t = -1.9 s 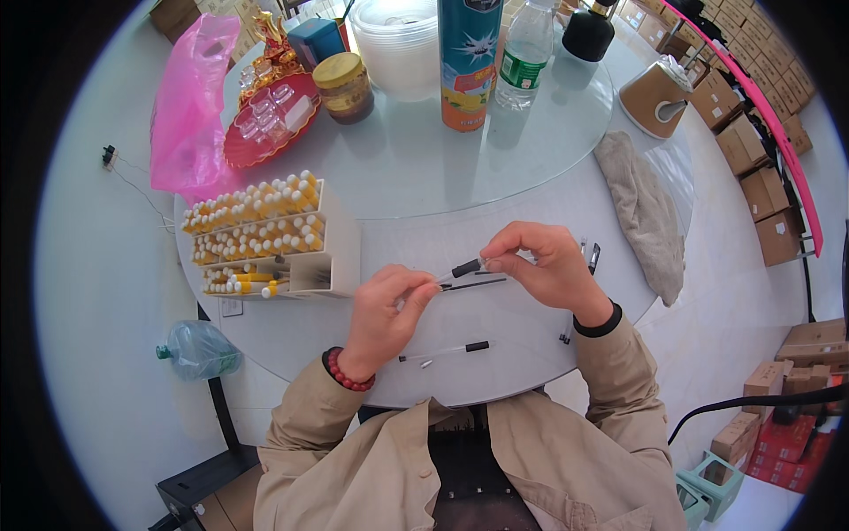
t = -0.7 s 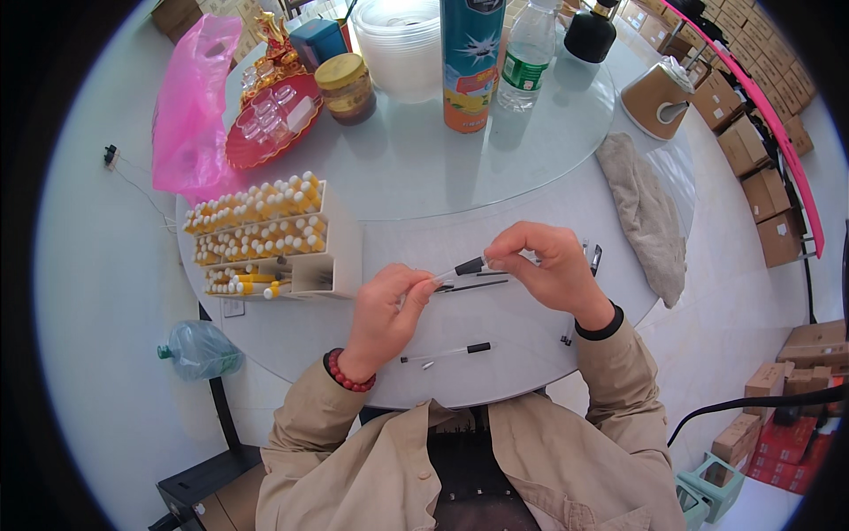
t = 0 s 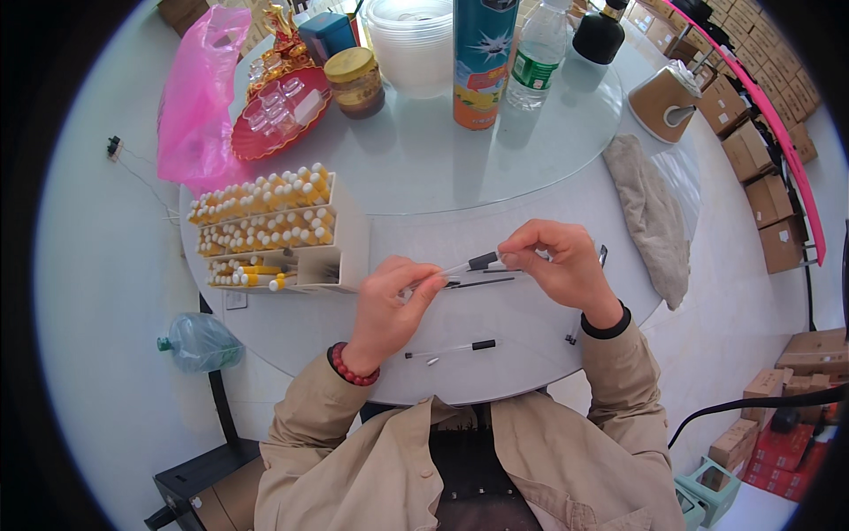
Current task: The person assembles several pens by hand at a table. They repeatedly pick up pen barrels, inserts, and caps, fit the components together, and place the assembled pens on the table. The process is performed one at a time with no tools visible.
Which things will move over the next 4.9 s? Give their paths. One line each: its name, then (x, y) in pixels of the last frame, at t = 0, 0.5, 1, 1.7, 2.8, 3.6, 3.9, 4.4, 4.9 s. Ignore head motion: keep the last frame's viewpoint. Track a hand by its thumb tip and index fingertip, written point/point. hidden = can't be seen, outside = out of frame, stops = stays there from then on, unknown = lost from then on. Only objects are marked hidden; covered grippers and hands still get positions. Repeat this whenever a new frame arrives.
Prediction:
clear pen barrel with black grip: (456, 269) (458, 264) (461, 271) (455, 275) hidden hidden hidden hidden (410, 218)
silver pen tip: hidden (517, 242) (516, 247) hidden hidden hidden hidden hidden (352, 269)
left hand: (438, 282)/(438, 271) (439, 282)/(438, 270) (445, 286)/(442, 273) (447, 287)/(442, 270) (453, 290)/(462, 272) (453, 289)/(456, 283) (446, 285)/(449, 279) (455, 297)/(453, 260) (451, 286)/(454, 253)
right hand: (510, 254)/(506, 248) (512, 250)/(509, 237) (512, 253)/(505, 243) (493, 260)/(480, 251) (363, 237)/(365, 224) (423, 234)/(425, 227) (520, 228)/(517, 225) (315, 271)/(304, 261) (462, 181)/(463, 159)

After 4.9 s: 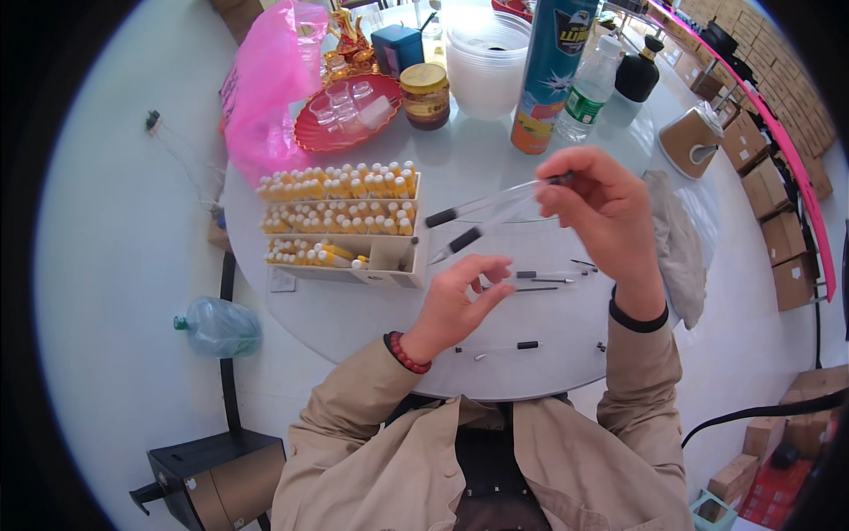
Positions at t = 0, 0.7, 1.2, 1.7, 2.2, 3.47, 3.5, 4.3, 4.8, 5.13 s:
clear pen barrel with black grip: (494, 220) (507, 265) (504, 287) (500, 287) (501, 291) (488, 294) (484, 294) (491, 304) (486, 308) (482, 310)
clear pen barrel with black grip: (494, 200) (502, 255) (503, 279) (506, 279) (504, 284) (493, 294) (488, 294) (483, 306) (474, 311) (474, 307)
silver pen tip: (436, 258) (459, 252) (474, 242) (471, 241) (469, 241) (479, 243) (477, 242) hidden hidden hidden
left hand: (502, 290)/(508, 260) (476, 261)/(486, 238) (482, 265)/(494, 251) (479, 263)/(493, 250) (479, 264)/(495, 250) (481, 264)/(499, 254) (481, 264)/(498, 254) (496, 288)/(508, 291) (492, 282)/(518, 298) (490, 274)/(500, 288)
right hand: (540, 195)/(542, 177) (540, 270)/(539, 262) (523, 306)/(512, 294) (524, 306)/(505, 300) (525, 307)/(503, 306) (511, 330)/(504, 331) (512, 329)/(505, 331) (501, 265)/(502, 270) (509, 270)/(501, 275) (504, 258)/(501, 265)

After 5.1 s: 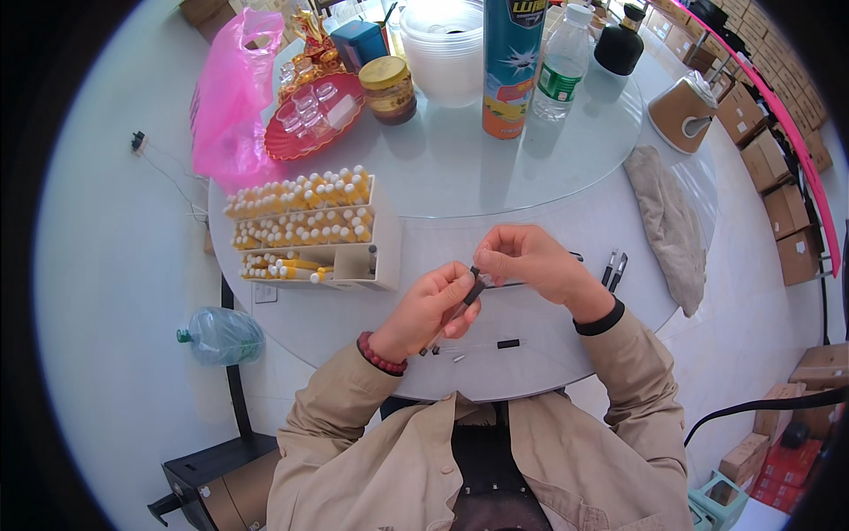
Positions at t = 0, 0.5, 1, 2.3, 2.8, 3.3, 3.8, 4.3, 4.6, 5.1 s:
silver pen tip: hidden hidden hidden hidden (472, 272) (475, 271) (474, 272) (475, 271) (482, 255) (494, 229)
right hand: (477, 255)/(475, 261) (481, 263)/(474, 266) (480, 262)/(470, 264) (474, 256)/(479, 265) (474, 259)/(470, 268) (479, 259)/(474, 263) (477, 259)/(474, 266) (477, 256)/(473, 265) (478, 256)/(471, 258) (491, 233)/(479, 234)

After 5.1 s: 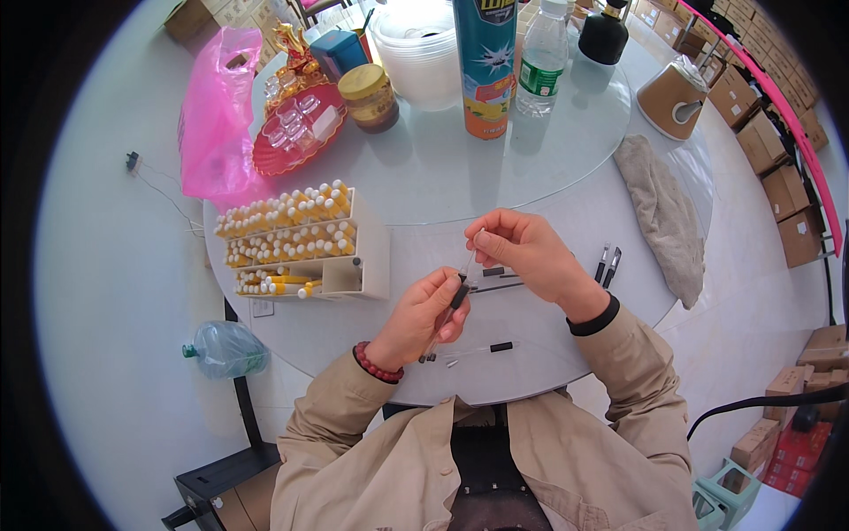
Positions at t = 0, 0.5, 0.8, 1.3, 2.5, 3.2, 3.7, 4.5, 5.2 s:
clear pen barrel with black grip: (448, 313) (451, 313) (453, 308) (447, 309) (450, 308) (476, 283) (472, 272) (470, 279) (470, 282)
clear pen barrel with black grip: (442, 315) (445, 309) (447, 307) (443, 307) (356, 266) (452, 253) (452, 250) (293, 280) hidden
clear pen with black grip: (357, 265) (357, 265) (357, 265) (357, 265) (356, 266) (376, 281) (385, 284) (291, 283) (337, 277)
thin translucent pen refill: (471, 260) (474, 253) (520, 212) hidden (495, 278) (534, 269) (527, 265) stops
silver pen tip: (480, 232) (487, 221) hidden hidden hidden (514, 224) (507, 215) hidden hidden
left hand: (452, 274)/(464, 289) (459, 283)/(462, 282) (461, 286)/(460, 277) (456, 279)/(466, 268) (371, 260)/(347, 252) (410, 268)/(402, 272) (417, 272)/(409, 274) (312, 276)/(293, 258) (331, 286)/(326, 247)
right hand: (477, 236)/(466, 238) (486, 222)/(476, 220) (539, 177)/(530, 172) (556, 169)/(544, 167) (479, 246)/(472, 252) (521, 213)/(505, 220) (519, 208)/(504, 213) (514, 215)/(501, 220) (512, 217)/(499, 225)

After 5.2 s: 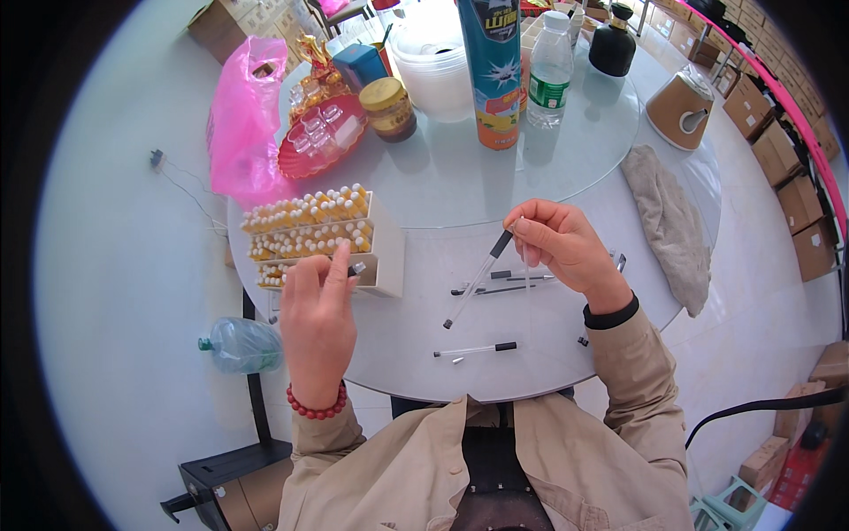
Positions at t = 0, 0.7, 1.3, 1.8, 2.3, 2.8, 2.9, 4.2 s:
clear pen barrel with black grip: (476, 281) (473, 284) (468, 291) (466, 290) (472, 296) stops
left hand: (347, 280)/(345, 243) (351, 281)/(352, 270) (382, 282)/(386, 268) (486, 276)/(497, 278) (487, 284)/(506, 287) (485, 281)/(511, 293) (484, 280)/(509, 293) (479, 271)/(491, 277)
right hand: (517, 221)/(505, 229) (511, 228)/(500, 234) (503, 234)/(492, 239) (530, 202)/(518, 202) (578, 174)/(565, 166) (569, 179)/(556, 172) (566, 182)/(553, 173) (492, 246)/(485, 249)

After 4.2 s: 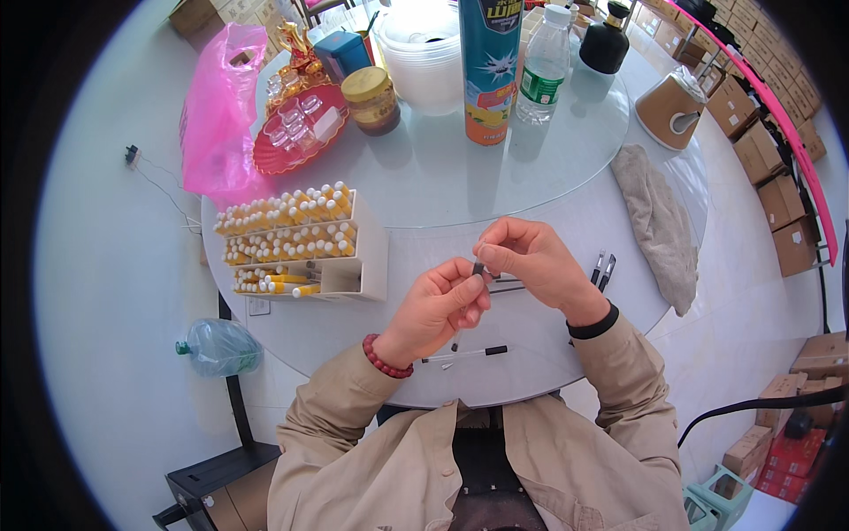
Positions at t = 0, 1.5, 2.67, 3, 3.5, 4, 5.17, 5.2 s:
clear pen barrel with black grip: (467, 304) (463, 303) (462, 308) (461, 302) (470, 284) (464, 281) (412, 246) (413, 246)
silver pen tip: hidden (479, 252) (480, 254) (486, 244) (494, 228) (487, 223) (413, 179) (414, 179)
left hand: (469, 274)/(481, 280) (463, 270)/(474, 283) (463, 269)/(480, 282) (455, 260)/(483, 278) (458, 264)/(482, 284) (453, 261)/(475, 278) (398, 227)/(423, 225) (398, 226)/(424, 226)
right hand: (484, 248)/(476, 251) (482, 243)/(469, 252) (480, 252)/(467, 258) (482, 240)/(474, 251) (509, 204)/(493, 231) (518, 203)/(500, 206) (573, 258)/(565, 247) (573, 258)/(565, 247)

